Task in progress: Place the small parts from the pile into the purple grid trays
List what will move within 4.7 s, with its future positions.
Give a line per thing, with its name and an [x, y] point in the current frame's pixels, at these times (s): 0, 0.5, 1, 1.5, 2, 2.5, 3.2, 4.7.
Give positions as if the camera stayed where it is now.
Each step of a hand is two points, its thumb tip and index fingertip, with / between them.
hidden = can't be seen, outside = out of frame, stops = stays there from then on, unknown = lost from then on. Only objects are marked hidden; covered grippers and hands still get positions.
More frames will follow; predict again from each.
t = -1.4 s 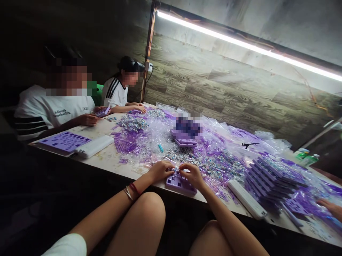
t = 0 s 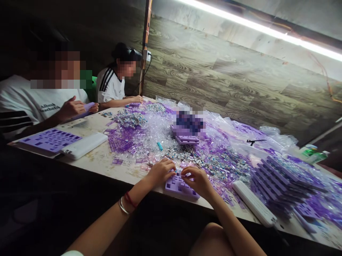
right hand: [183, 176]/[182, 177] [181, 171]/[179, 171] [177, 173]/[175, 173] [177, 173]/[173, 173] [176, 172]/[173, 172] [176, 172]/[174, 171] [173, 170]/[172, 173] [175, 171]/[174, 175]

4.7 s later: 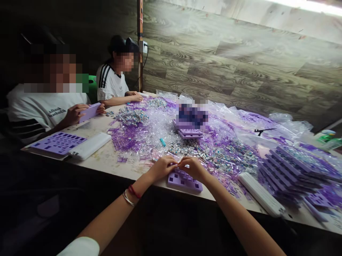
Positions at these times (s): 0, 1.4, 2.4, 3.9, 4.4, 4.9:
left hand: [177, 166]/[180, 166] [178, 166]/[178, 163] [185, 150]/[189, 150] [183, 161]/[186, 158] stops
right hand: [178, 167]/[177, 170] [196, 153]/[192, 150] [192, 165]/[188, 163] [183, 167]/[180, 168] stops

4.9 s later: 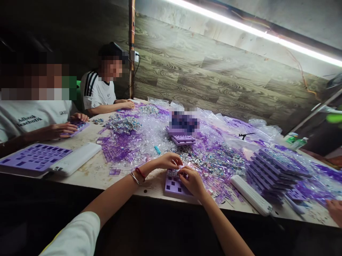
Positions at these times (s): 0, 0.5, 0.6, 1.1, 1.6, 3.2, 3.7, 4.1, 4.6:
small white plastic part: [180, 167] [180, 169] [181, 169] [179, 171] [179, 173] [179, 167] [178, 167] [177, 167] [175, 178]
left hand: [179, 169]/[183, 167] [178, 170]/[182, 167] [177, 171]/[182, 168] [178, 174]/[180, 170] [177, 175]/[179, 172] [177, 174]/[173, 176] [174, 174]/[174, 177] [175, 174]/[175, 177] [176, 180]/[176, 179]

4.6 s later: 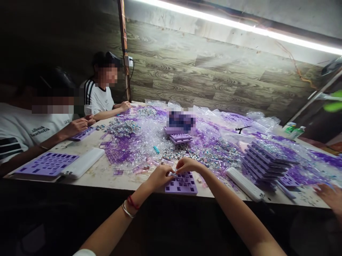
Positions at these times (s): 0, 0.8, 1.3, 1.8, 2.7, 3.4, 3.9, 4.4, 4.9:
left hand: [175, 175]/[175, 175] [177, 175]/[177, 175] [177, 175]/[177, 177] [166, 161]/[167, 162] [174, 155]/[170, 154] [172, 149]/[169, 146] [172, 149]/[170, 147] stops
right hand: [177, 173]/[177, 171] [178, 175]/[176, 172] [178, 175]/[177, 172] [179, 158]/[176, 157] [179, 156]/[179, 157] [177, 171]/[173, 173] [171, 171]/[169, 172] [173, 169]/[173, 169] [173, 167]/[171, 171]

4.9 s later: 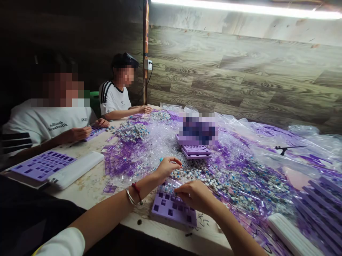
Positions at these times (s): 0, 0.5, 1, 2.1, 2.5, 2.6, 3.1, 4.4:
left hand: [183, 167]/[182, 166] [183, 166]/[182, 165] [183, 167]/[182, 166] [184, 172]/[183, 166] [181, 188]/[180, 180] [179, 192]/[179, 186] [180, 195]/[179, 190] [176, 191]/[178, 188]
right hand: [182, 194]/[178, 199] [182, 191]/[179, 195] [181, 191]/[180, 196] [185, 180]/[184, 181] [181, 187]/[180, 185] [180, 191]/[177, 191] [181, 194]/[179, 190] [180, 193]/[177, 193]

